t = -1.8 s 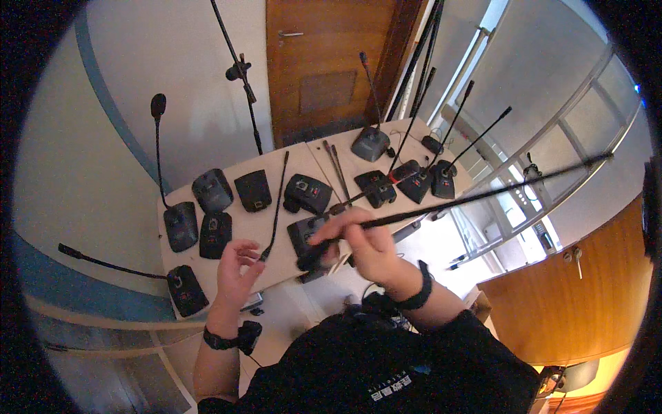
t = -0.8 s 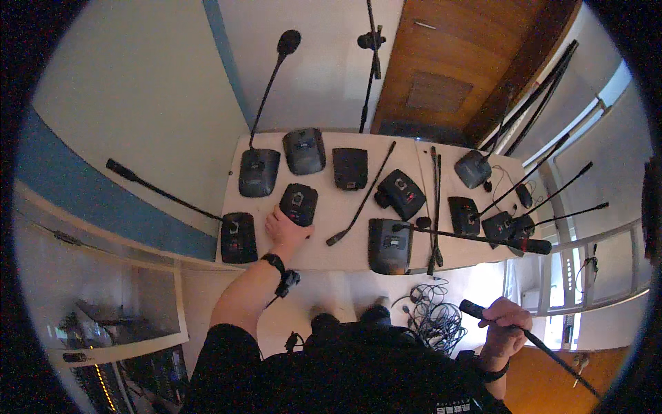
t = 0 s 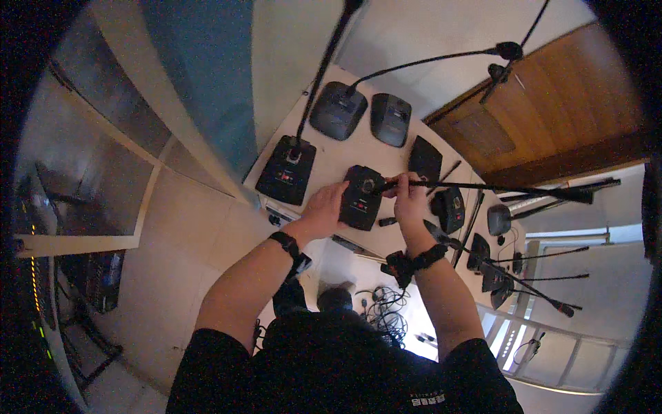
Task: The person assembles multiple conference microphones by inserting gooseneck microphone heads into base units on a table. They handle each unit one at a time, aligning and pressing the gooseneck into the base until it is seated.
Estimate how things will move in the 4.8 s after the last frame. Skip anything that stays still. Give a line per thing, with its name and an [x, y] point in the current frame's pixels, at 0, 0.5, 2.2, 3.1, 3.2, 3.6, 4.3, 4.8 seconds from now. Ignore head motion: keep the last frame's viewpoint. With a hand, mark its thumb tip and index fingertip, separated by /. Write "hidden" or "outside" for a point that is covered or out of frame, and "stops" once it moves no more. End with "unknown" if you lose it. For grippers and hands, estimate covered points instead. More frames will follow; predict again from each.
black gooseneck microphone: [481, 186] [467, 215] [467, 220] [436, 126] [435, 126] [439, 117] [445, 98] [418, 93]
left hand: [345, 225]/[344, 183] [348, 227]/[348, 182] [348, 227]/[346, 180] [348, 224]/[348, 180] [348, 225]/[348, 181] [348, 225]/[347, 180] [336, 226]/[338, 180] [357, 217]/[336, 173]
right hand: [406, 173]/[399, 177] [396, 180]/[387, 181] [378, 189]/[381, 183] [379, 185]/[381, 179] [382, 185]/[385, 179] [377, 184]/[382, 179] [376, 175]/[383, 166] [415, 263]/[424, 259]

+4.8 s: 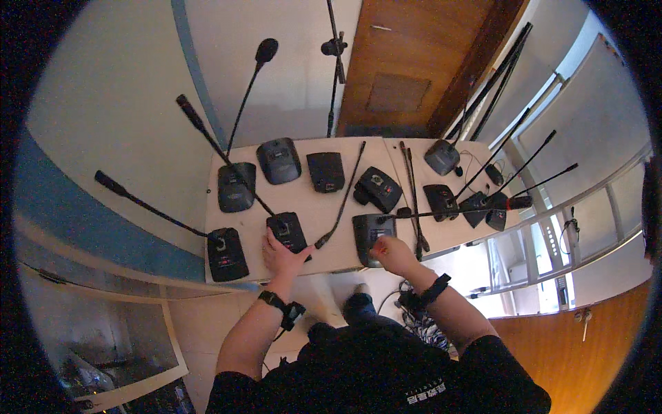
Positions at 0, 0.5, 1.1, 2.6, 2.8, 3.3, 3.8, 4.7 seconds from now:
black gooseneck microphone: [228, 160] [212, 178] [206, 178] stops
black microphone base: [288, 234] [275, 235] [266, 239] stops
black gooseneck microphone: [415, 204] [415, 204] [415, 204] [528, 217] [544, 215] [566, 216] [570, 230] [571, 247]
black microphone base: [326, 172] [326, 172] [326, 172] [320, 181] [317, 194] [312, 226] [326, 226] [321, 240]
left hand: [305, 249]/[266, 230] [290, 248]/[254, 233] [320, 245]/[307, 230] [326, 198]/[308, 177] [319, 210]/[306, 190] [304, 242]/[305, 231] [309, 232]/[320, 232] [325, 263]/[300, 267]
right hand: [368, 254]/[377, 245] [358, 253]/[385, 228] [406, 234]/[416, 224] [489, 257]/[487, 254] [499, 250]/[495, 248] [513, 247]/[509, 244] [521, 254]/[515, 251] [547, 255]/[532, 247]

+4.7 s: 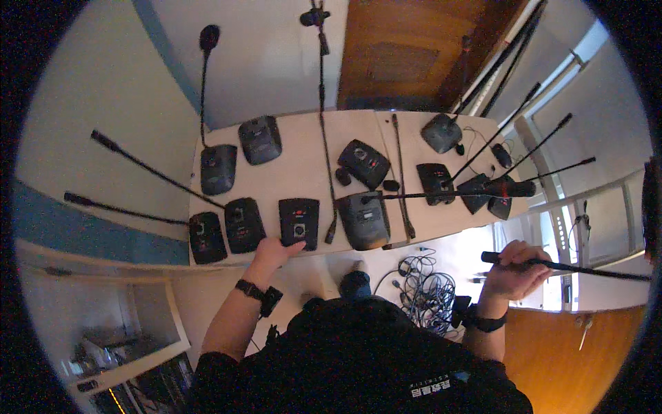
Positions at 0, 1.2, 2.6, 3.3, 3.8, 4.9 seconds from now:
black gooseneck microphone: [579, 270] [389, 132] [322, 139] [291, 122] [311, 138] [355, 138]
black microphone base: [299, 224] [304, 222] [300, 226] [301, 240] [301, 240] [302, 228]
left hand: [304, 249]/[281, 251] [322, 248]/[302, 246] [309, 235]/[308, 223] [308, 223]/[308, 215] [308, 223]/[318, 219] [306, 232]/[309, 226]
right hand: [549, 272]/[532, 258] [323, 212]/[318, 209] [304, 223]/[304, 215] [299, 210]/[308, 200] [303, 183]/[305, 183] [299, 226]/[306, 218]

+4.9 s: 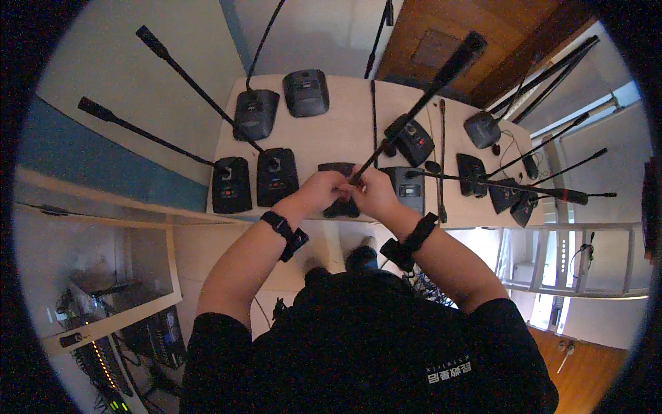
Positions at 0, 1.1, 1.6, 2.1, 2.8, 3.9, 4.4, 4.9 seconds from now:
black gooseneck microphone: [414, 112] [375, 98] [391, 105] [419, 122] [406, 125] [420, 141] [410, 110] [340, 55]
black microphone base: [338, 189] [341, 191] [341, 191] [341, 190] [339, 189] [341, 192] [340, 181] [341, 142]
left hand: [344, 195]/[347, 189] [345, 189]/[346, 182] [352, 192]/[352, 181] [350, 199]/[352, 194] [343, 198]/[343, 192] [339, 198]/[341, 191] [334, 181]/[336, 177] [320, 130]/[322, 129]
right hand: [343, 186]/[352, 179] [340, 182]/[348, 174] [347, 182]/[350, 175] [349, 194]/[348, 186] [349, 190]/[350, 182] [349, 191]/[351, 180] [353, 175]/[352, 160] [439, 207]/[439, 206]

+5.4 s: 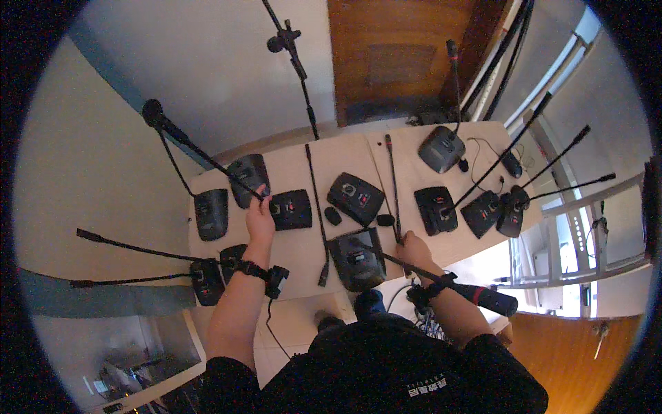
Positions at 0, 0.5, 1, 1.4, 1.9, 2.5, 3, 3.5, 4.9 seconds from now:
gooseneck microphone with red ring: [394, 189] [410, 174] [449, 196] [450, 186] [434, 167] [439, 156] [516, 253] hidden [389, 189]
gray microphone base with display: [248, 179] [248, 179] [257, 182] [253, 180] [226, 195] [290, 267] [295, 272] [297, 271] hidden
left hand: [266, 201]/[265, 190] [245, 203]/[240, 202] [258, 194]/[262, 180] [257, 174]/[257, 178] [243, 195]/[212, 200] [301, 269]/[270, 265] [311, 278]/[275, 266] [317, 278]/[276, 264] unknown
right hand: [400, 246]/[408, 242] [424, 232]/[427, 229] [447, 266]/[451, 263] [443, 260]/[447, 258] [437, 242]/[442, 241] [448, 239]/[451, 235] [500, 276]/[502, 272] [572, 377]/[582, 346] [301, 239]/[302, 238]

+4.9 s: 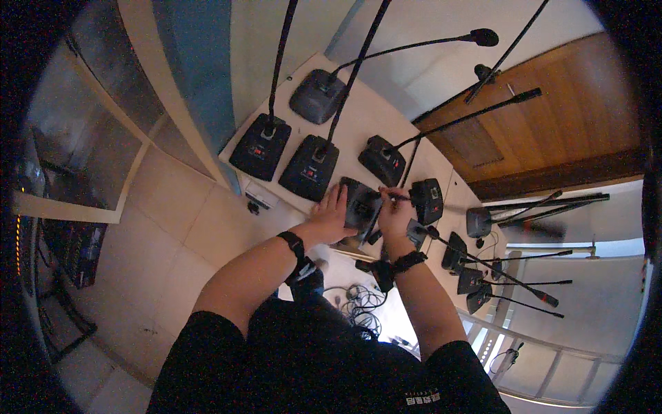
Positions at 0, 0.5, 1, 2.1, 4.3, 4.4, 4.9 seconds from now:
gooseneck microphone with red ring: [476, 219] [475, 227] [471, 223] [474, 176] stops
right hand: [384, 192]/[386, 192] [386, 199]/[384, 196] [389, 202]/[393, 199] [387, 202]/[387, 200] [378, 201]/[381, 195] [378, 201]/[381, 196] [368, 201]/[378, 195]

